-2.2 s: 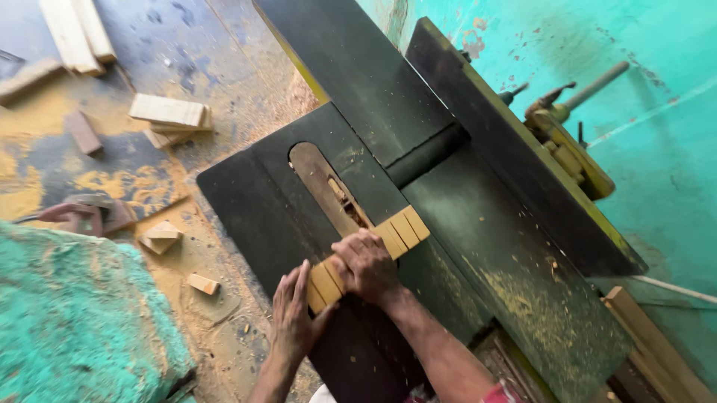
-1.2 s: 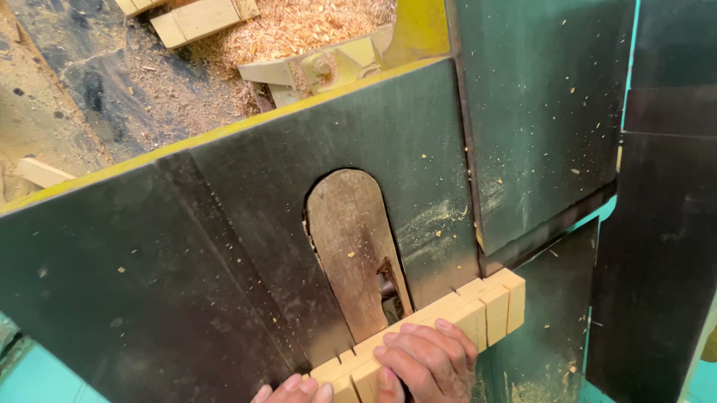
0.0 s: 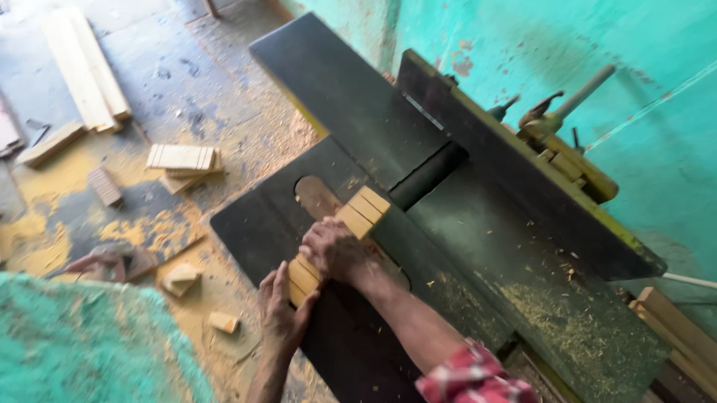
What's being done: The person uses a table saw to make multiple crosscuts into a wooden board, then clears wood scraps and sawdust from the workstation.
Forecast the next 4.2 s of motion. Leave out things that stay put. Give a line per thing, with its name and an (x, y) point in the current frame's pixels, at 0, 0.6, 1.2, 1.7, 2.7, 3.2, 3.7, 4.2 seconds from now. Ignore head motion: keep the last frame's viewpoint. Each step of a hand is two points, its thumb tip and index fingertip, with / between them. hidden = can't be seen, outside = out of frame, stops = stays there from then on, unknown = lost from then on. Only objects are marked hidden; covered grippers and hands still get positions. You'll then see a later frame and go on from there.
pale wooden board with saw cuts: (336, 244) (314, 304) (295, 291) (298, 290) (344, 282) (366, 260) (367, 235) (372, 235)
left hand: (311, 298)/(280, 270) (242, 331)/(265, 337) (236, 333)/(264, 337) (236, 327)/(255, 335) (309, 318)/(271, 298) (327, 316)/(318, 303) (357, 298)/(346, 283) (362, 308)/(353, 296)
right hand: (299, 251)/(306, 245) (272, 314)/(290, 309) (249, 329)/(264, 305) (246, 332)/(267, 310) (298, 285)/(310, 279) (333, 268)/(328, 258) (339, 236)/(335, 228) (331, 226)/(330, 220)

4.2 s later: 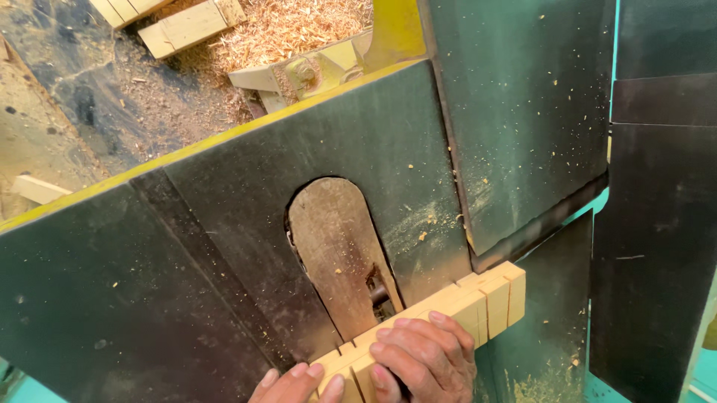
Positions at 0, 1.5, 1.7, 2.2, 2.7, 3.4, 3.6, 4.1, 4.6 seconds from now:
pale wooden board with saw cuts: (414, 336) (424, 352) (425, 402) (427, 344) (420, 325) (423, 328) (431, 333) (445, 341) (431, 320)
left hand: (334, 390)/(330, 374) (329, 394)/(338, 372) outside (318, 392)/(326, 376) (325, 378)/(325, 362) (314, 367)/(314, 354) (320, 368)/(314, 354) (350, 381)/(357, 344) (344, 361)/(347, 326)
right hand: (374, 355)/(378, 344) (380, 372)/(393, 360) outside (409, 363)/(414, 351) (388, 337)/(399, 325) (397, 343)/(409, 334) (416, 348)/(422, 342) (408, 347)/(416, 340) (389, 344)/(403, 323)

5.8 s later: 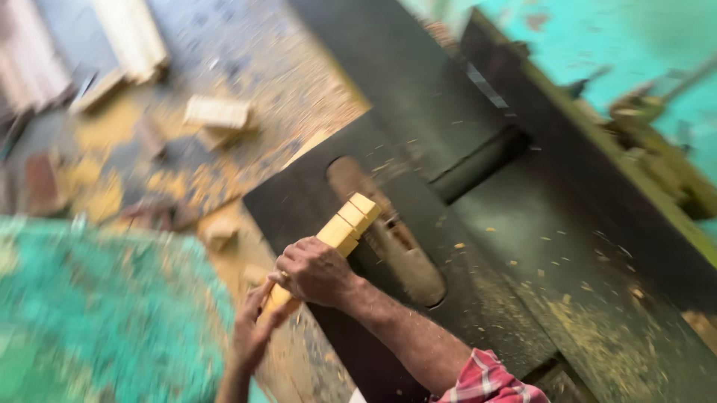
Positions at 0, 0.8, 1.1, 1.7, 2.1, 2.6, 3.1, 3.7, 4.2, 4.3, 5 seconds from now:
pale wooden board with saw cuts: (322, 253) (281, 246) (278, 247) (281, 244) (320, 271) (387, 242) (406, 228) (370, 214) (341, 262) (348, 265) (353, 244)
left hand: (283, 303)/(273, 278) (224, 291)/(240, 296) (216, 280)/(232, 281) (220, 277)/(239, 277) (274, 305)/(255, 279) (367, 303)/(336, 260) (380, 309)/(378, 290) (361, 274)/(327, 242) (315, 305)/(293, 286) (307, 313)/(295, 297) (312, 278)/(299, 253)
right hand: (277, 274)/(289, 266) (230, 295)/(237, 267) (232, 303)/(237, 264) (237, 298)/(242, 263) (283, 296)/(280, 271) (354, 248)/(356, 236) (362, 219)/(365, 216) (335, 216)/(340, 211) (315, 284)/(316, 271) (328, 300)/(322, 286) (321, 261)/(322, 241)

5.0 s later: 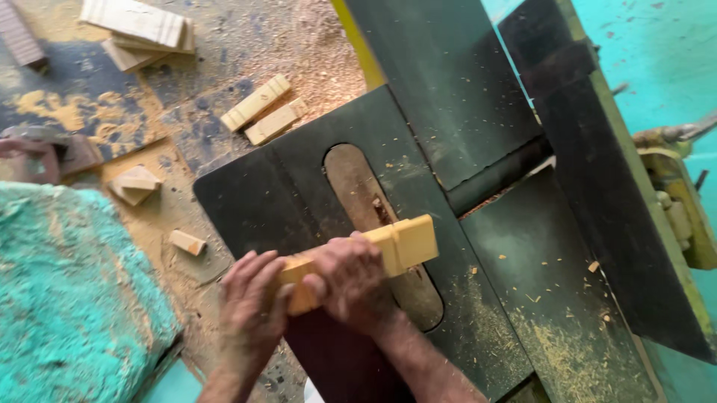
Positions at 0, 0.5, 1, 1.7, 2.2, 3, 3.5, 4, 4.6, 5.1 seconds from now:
pale wooden board with saw cuts: (353, 265) (408, 249) (409, 239) (404, 240) (400, 230) (436, 255) (438, 252) (435, 246) (419, 232) (402, 222)
left hand: (292, 294)/(281, 267) (348, 302)/(349, 273) (352, 309)/(343, 291) (350, 287)/(341, 248) (348, 279)/(340, 243) (380, 321)/(370, 301) (380, 311)/(367, 296) (373, 308)/(363, 293) (364, 292)/(358, 250) (349, 280)/(337, 244)
right hand: (311, 284)/(317, 261) (383, 247)/(390, 232) (374, 218)/(382, 208) (371, 236)/(380, 231) (366, 228)/(377, 223) (406, 248)/(408, 235) (399, 251)/(403, 238) (396, 236)/(400, 228) (386, 225)/(395, 221) (359, 231)/(370, 227)

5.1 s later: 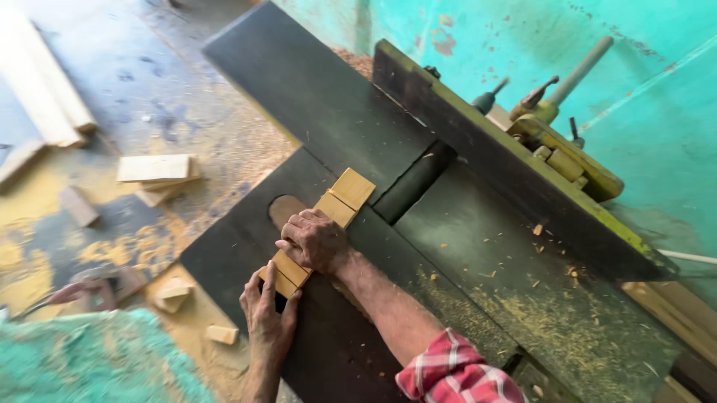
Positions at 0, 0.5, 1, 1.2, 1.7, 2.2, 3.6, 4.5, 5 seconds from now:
pale wooden board with saw cuts: (319, 232) (275, 310) (280, 301) (274, 297) (276, 298) (270, 295) (292, 308) (263, 300) (270, 294)
left hand: (297, 299)/(270, 267) (200, 363)/(238, 367) (209, 354)/(231, 348) (207, 352)/(231, 344) (207, 349)/(232, 339) (209, 342)/(231, 339) (255, 365)/(245, 351) (198, 337)/(217, 335) (197, 336)/(232, 331)
right hand: (276, 246)/(288, 242) (227, 374)/(215, 328) outside outside outside outside outside/(272, 396) (223, 346)/(220, 318) (234, 340)/(232, 317)

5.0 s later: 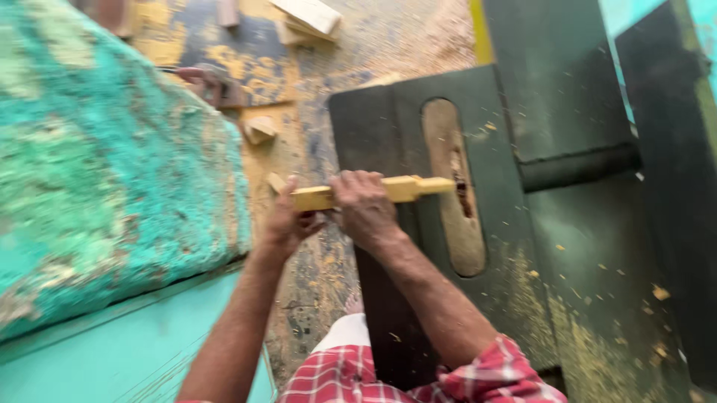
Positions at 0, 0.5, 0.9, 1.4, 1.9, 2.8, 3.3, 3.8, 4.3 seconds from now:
pale wooden board with saw cuts: (371, 191) (395, 258) (398, 254) (451, 206) (463, 185) (443, 187) (471, 217) (474, 217) (473, 183)
left hand: (290, 181)/(314, 197) (383, 312)/(357, 256) (351, 283)/(342, 236) (394, 246)/(397, 197) (406, 225)/(405, 212) (389, 225)/(388, 176) (399, 266)/(406, 245) (402, 271)/(407, 256) (410, 226)/(412, 208)
right hand: (325, 207)/(337, 187) (431, 275)/(434, 291) (363, 278)/(371, 255) (412, 198)/(417, 189) (421, 175)/(424, 171) (404, 175)/(409, 169) (431, 193)/(438, 183) (431, 191)/(437, 183) (432, 161)/(438, 159)

